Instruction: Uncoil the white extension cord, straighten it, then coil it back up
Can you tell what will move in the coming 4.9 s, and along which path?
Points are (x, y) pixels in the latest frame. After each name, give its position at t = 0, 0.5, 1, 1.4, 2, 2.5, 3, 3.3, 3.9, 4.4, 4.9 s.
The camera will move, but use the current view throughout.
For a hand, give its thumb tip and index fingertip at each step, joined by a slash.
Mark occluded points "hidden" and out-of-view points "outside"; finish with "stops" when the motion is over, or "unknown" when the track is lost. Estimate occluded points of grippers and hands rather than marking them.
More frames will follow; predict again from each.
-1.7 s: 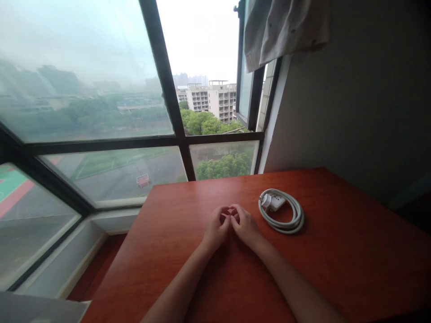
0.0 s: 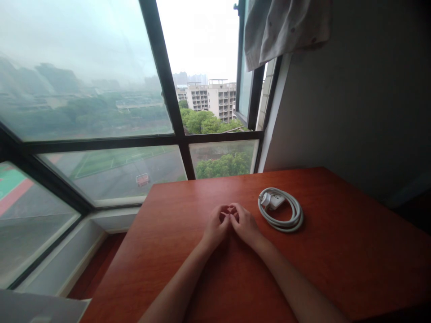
right hand: (232, 216)/(228, 208) (232, 216)/(228, 208) (232, 216)/(229, 208) (232, 216)/(229, 209) (232, 216)/(229, 208) (232, 216)/(228, 208) (232, 216)/(228, 208) (232, 216)/(228, 208) (232, 217)/(228, 208) (232, 216)/(228, 208) (264, 193)/(261, 185)

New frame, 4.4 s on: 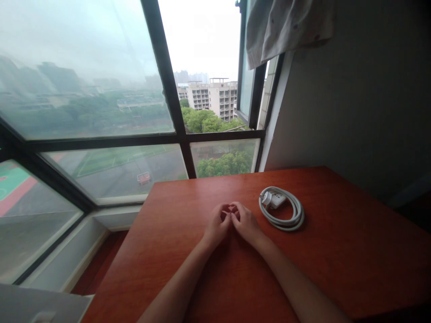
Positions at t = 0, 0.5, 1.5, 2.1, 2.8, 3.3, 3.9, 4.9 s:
white extension cord: (281, 209) (281, 209) (258, 209) (232, 217) stops
left hand: (230, 214)/(232, 208) (231, 216)/(232, 207) (248, 206)/(245, 195) (221, 214)/(216, 203) (221, 217)/(217, 203) stops
right hand: (233, 215)/(229, 207) (264, 192)/(262, 184) (267, 202)/(265, 200) (245, 208)/(246, 203) (243, 209)/(245, 200) (244, 209)/(244, 201) (249, 208)/(244, 200) (248, 208)/(246, 201)

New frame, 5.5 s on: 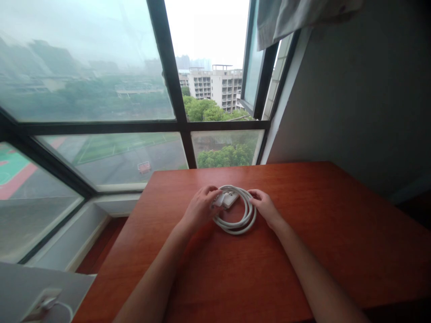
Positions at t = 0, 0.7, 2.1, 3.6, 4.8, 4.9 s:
white extension cord: (234, 209) (235, 209) (241, 213) (240, 208) (225, 201) (226, 201)
left hand: (220, 208)/(223, 193) (222, 209)/(231, 196) (228, 207)/(233, 193) (219, 194)/(216, 193) (186, 181)/(186, 181) (187, 181)/(187, 181)
right hand: (249, 199)/(246, 194) (247, 198)/(243, 194) (250, 192)/(254, 181) (269, 189)/(267, 179) (264, 186)/(255, 186) (264, 186)/(255, 186)

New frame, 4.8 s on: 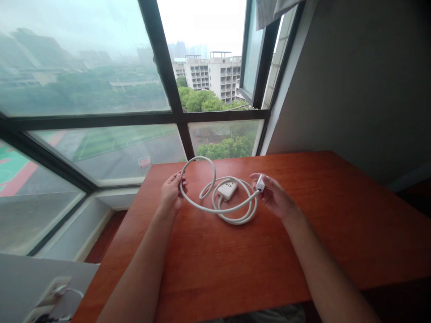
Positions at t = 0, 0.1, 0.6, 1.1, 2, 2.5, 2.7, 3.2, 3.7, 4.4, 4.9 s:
white extension cord: (224, 193) (224, 193) (226, 196) (227, 194) (224, 192) (231, 188) (228, 187) (232, 184) (234, 184) (228, 187) (230, 186)
left hand: (184, 174)/(184, 173) (185, 174)/(184, 173) (201, 181)/(199, 177) (229, 196)/(229, 195) (219, 191)/(217, 196) (214, 189)/(213, 194) (216, 196)/(213, 204) (212, 191)/(210, 200) (206, 180)/(206, 186) (225, 198)/(219, 206) (201, 196)/(201, 201)
right hand: (262, 177)/(253, 177) (263, 177)/(254, 177) (257, 178)/(250, 180) (250, 184)/(242, 179) (253, 185)/(247, 178) (264, 177)/(260, 168) (265, 178)/(260, 168) (270, 176)/(266, 167) (259, 179)/(255, 173) (251, 182)/(247, 176) (269, 173)/(266, 171)

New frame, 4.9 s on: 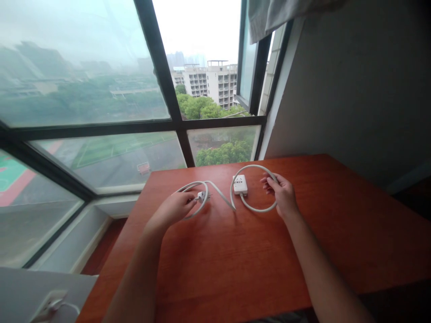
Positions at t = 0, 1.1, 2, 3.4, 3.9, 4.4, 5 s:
white extension cord: (229, 191) (231, 187) (226, 188) (228, 190) (223, 192) (216, 225) (219, 216)
left hand: (201, 202)/(200, 207) (205, 198)/(203, 203) (190, 181)/(189, 186) (159, 173)/(156, 179) (80, 159)/(106, 163) (154, 133)/(158, 141) (246, 165)/(249, 155)
right hand: (267, 178)/(264, 176) (242, 192)/(236, 193) (260, 184)/(258, 177) (295, 171)/(294, 177) (410, 153)/(385, 160) unknown

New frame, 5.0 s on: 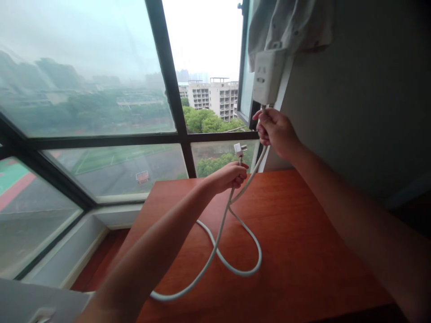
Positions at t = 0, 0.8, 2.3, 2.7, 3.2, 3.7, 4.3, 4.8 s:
white extension cord: (222, 226) (210, 224) (225, 219) (224, 212) (236, 198) (243, 192) (255, 180) (252, 177)
left hand: (248, 178)/(250, 169) (242, 159)/(245, 170) (230, 233)/(232, 215) (223, 191)/(220, 184) (217, 181)/(212, 193) (131, 180)/(133, 185) (191, 151)/(196, 154) (193, 158)/(193, 158)
right hand: (260, 113)/(258, 120) (197, 142)/(197, 131) (244, 169)/(250, 170) (246, 175)/(252, 175) (279, 170)/(280, 174) (386, 164)/(396, 183) (304, 140)/(299, 146) (273, 150)/(274, 150)

